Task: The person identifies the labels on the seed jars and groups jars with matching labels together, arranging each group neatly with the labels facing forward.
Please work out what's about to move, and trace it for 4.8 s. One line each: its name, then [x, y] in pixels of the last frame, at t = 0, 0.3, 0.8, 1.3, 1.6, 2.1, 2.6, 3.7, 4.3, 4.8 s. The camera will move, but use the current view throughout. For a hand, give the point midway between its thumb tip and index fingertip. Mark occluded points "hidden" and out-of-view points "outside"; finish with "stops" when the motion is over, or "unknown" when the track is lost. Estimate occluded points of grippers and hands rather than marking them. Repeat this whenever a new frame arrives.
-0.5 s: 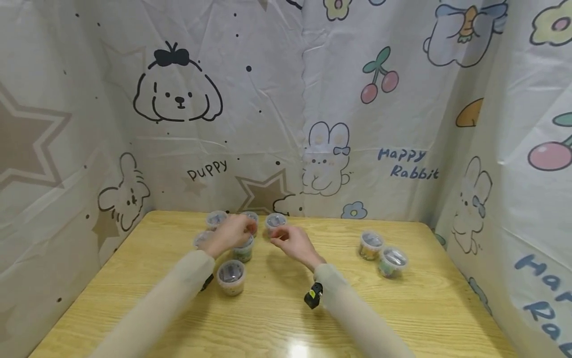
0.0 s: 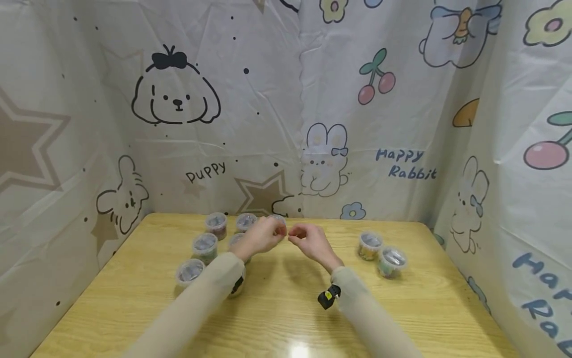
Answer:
seed jar with green label: [391, 262] [391, 262] [391, 262] [391, 262] [391, 262] [391, 262] [389, 262] [359, 264] [332, 255] [318, 244]
left hand: [284, 234] [297, 234] [315, 240] [331, 245] [341, 247] [363, 250] [378, 260] [356, 261] [330, 251] [314, 240]
right hand: [289, 234] [299, 236] [321, 239] [345, 239] [359, 235] [383, 244] [389, 261] [366, 266] [340, 256] [323, 241]

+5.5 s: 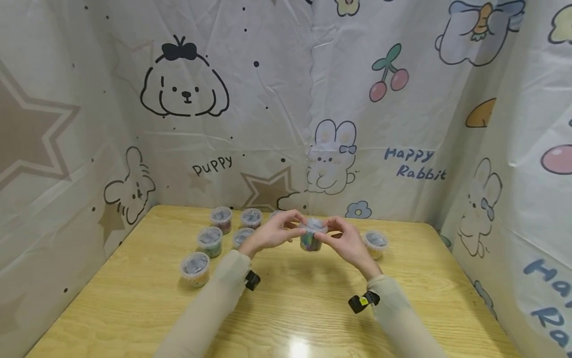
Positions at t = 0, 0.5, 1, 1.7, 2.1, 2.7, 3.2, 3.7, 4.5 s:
seed jar with green label: [311, 235] [304, 226] [306, 225] [304, 224] [306, 225] [304, 224] [303, 224] [305, 228] [302, 230]
left hand: [305, 228] [301, 220] [302, 215] [303, 214] [304, 214] [301, 214] stops
right hand: [318, 228] [311, 221] [311, 217] [309, 215] [310, 216] [310, 215] [310, 216] stops

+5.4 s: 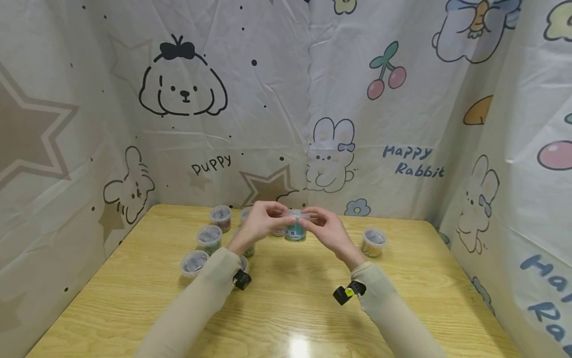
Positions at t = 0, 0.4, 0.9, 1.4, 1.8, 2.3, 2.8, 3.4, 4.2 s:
seed jar with green label: [295, 226] [297, 227] [294, 230] [288, 230] [282, 237] [279, 241] stops
left hand: [293, 216] [292, 218] [288, 218] [281, 221] [275, 232] [272, 237] [268, 236] [269, 238] [272, 233]
right hand: [300, 216] [303, 219] [301, 218] [293, 222] [287, 234] [286, 240] [283, 244] [284, 245] [287, 242]

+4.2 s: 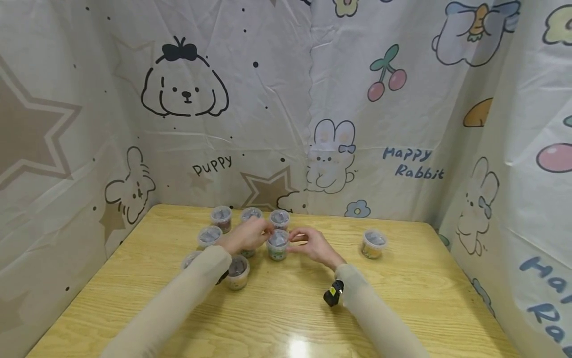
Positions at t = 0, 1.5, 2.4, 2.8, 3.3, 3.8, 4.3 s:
seed jar with yellow label: [374, 244] [374, 244] [374, 243] [372, 242] [358, 238] [337, 239] [324, 235]
left hand: [273, 234] [342, 233] [368, 244] [362, 242] [350, 241] [333, 242] [320, 235]
right hand: [288, 243] [367, 224] [375, 239] [371, 244] [356, 242] [341, 243] [328, 234]

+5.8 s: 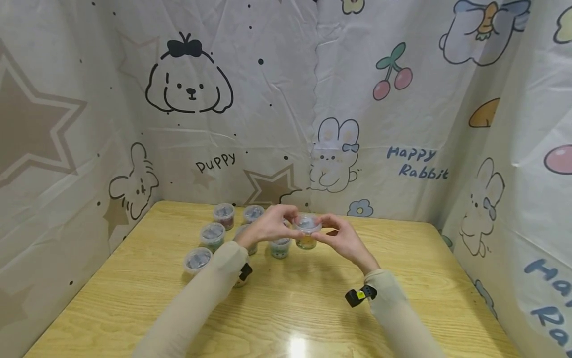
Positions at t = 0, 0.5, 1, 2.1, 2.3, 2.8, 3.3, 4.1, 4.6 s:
seed jar with yellow label: [307, 231] [306, 231] [302, 230] [302, 229] [301, 230] [295, 229] [291, 240] [277, 260] [273, 270]
left hand: [299, 229] [301, 228] [296, 227] [294, 227] [293, 226] [292, 225] [282, 234] [269, 257] [266, 270]
right hand: [312, 228] [311, 228] [309, 224] [308, 222] [307, 223] [303, 225] [299, 234] [285, 258] [282, 270]

